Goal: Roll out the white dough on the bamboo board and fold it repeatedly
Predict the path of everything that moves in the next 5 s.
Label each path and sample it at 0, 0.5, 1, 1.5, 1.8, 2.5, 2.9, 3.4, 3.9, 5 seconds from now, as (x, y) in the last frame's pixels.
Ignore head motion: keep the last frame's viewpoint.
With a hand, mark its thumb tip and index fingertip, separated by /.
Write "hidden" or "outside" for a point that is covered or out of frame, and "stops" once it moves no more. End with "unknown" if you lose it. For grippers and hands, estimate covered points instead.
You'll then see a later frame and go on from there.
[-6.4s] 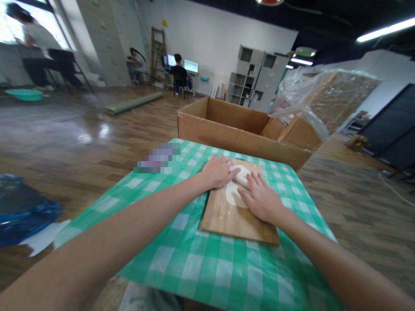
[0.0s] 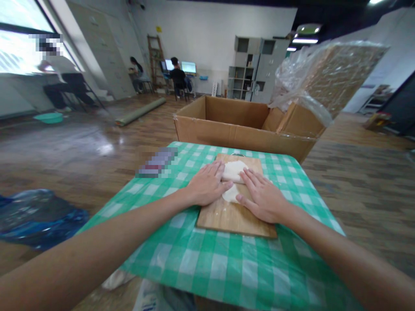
wooden rolling pin: (233, 180) (234, 167) (233, 162) (233, 166) (232, 174) (232, 168) (232, 161) (232, 163) (234, 168) (235, 166)
left hand: (232, 183)/(225, 166) (234, 157)/(231, 154) (236, 144)/(226, 142) (231, 160)/(229, 157) (229, 171)/(225, 161) (232, 161)/(224, 152) (231, 152)/(227, 152) (230, 154)/(224, 153) (233, 161)/(226, 156) (232, 156)/(227, 151)
right hand: (237, 196)/(241, 173) (237, 165)/(240, 159) (238, 155)/(242, 151) (238, 166)/(242, 160) (236, 184)/(239, 169) (233, 166)/(237, 159) (233, 154)/(236, 152) (234, 157)/(237, 156) (235, 166)/(238, 157) (236, 161)/(235, 159)

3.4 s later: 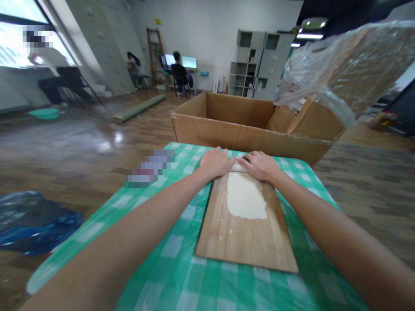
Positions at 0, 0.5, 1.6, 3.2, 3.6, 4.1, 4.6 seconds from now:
wooden rolling pin: (237, 168) (240, 174) (240, 172) (233, 169) (242, 171) (239, 176) (237, 164)
left hand: (235, 158)/(227, 157) (239, 167)/(230, 160) (237, 161)/(231, 154) (162, 134)/(160, 138) (240, 164)/(234, 165) (232, 168)/(226, 169) (229, 152)/(228, 152)
right hand: (239, 161)/(242, 160) (241, 173)/(244, 161) (242, 167)/(241, 163) (242, 165)/(240, 161) (245, 172)/(241, 165) (246, 180)/(246, 167) (244, 160)/(242, 158)

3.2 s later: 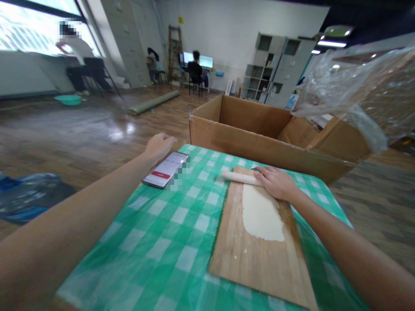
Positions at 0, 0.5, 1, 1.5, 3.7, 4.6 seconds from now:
wooden rolling pin: (246, 179) (257, 184) (253, 188) (250, 173) (251, 174) (258, 188)
left hand: (181, 137)/(178, 140) (257, 177)/(249, 176) (248, 180)/(240, 178) (243, 160)/(241, 160) unknown
right hand: (257, 176)/(254, 172) (260, 184)/(255, 176) (261, 194)/(261, 179) (258, 170)/(255, 168) (261, 166)/(256, 161) (266, 199)/(268, 183)

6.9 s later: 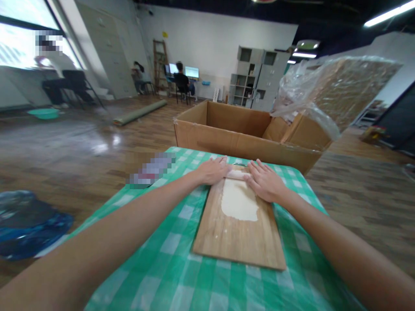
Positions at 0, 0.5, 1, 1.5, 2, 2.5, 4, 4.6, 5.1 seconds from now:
wooden rolling pin: (236, 175) (235, 170) (237, 175) (237, 181) (237, 171) (237, 173) (238, 169) (239, 179) (239, 189)
left hand: (231, 169)/(230, 165) (234, 159)/(227, 149) (231, 169)/(229, 163) (235, 186)/(225, 165) (236, 160)/(224, 151) (233, 165)/(226, 159) (235, 159)/(224, 153) (227, 180)/(228, 167) (222, 206)/(228, 182)
right hand: (245, 178)/(248, 166) (243, 167)/(244, 165) (244, 181)/(248, 167) (243, 199)/(248, 175) (243, 167)/(241, 164) (244, 172)/(245, 165) (244, 161)/(240, 160) (248, 189)/(248, 172) (253, 217)/(252, 187)

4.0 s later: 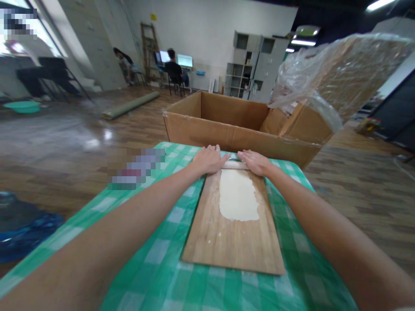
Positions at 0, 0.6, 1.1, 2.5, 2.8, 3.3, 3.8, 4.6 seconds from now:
wooden rolling pin: (234, 165) (234, 176) (234, 187) (232, 178) (232, 189) (232, 177) (236, 166) (235, 183)
left hand: (230, 155)/(218, 147) (221, 177)/(223, 163) (215, 206)/(222, 180) (224, 183)/(220, 165) (221, 210)/(219, 181) (228, 186)/(222, 167) (231, 158)/(221, 148) (232, 206)/(223, 177)
right hand: (240, 156)/(236, 155) (244, 186)/(244, 168) (250, 218)/(248, 184) (240, 193)/(246, 171) (241, 222)/(246, 185) (242, 187)/(243, 169) unknown

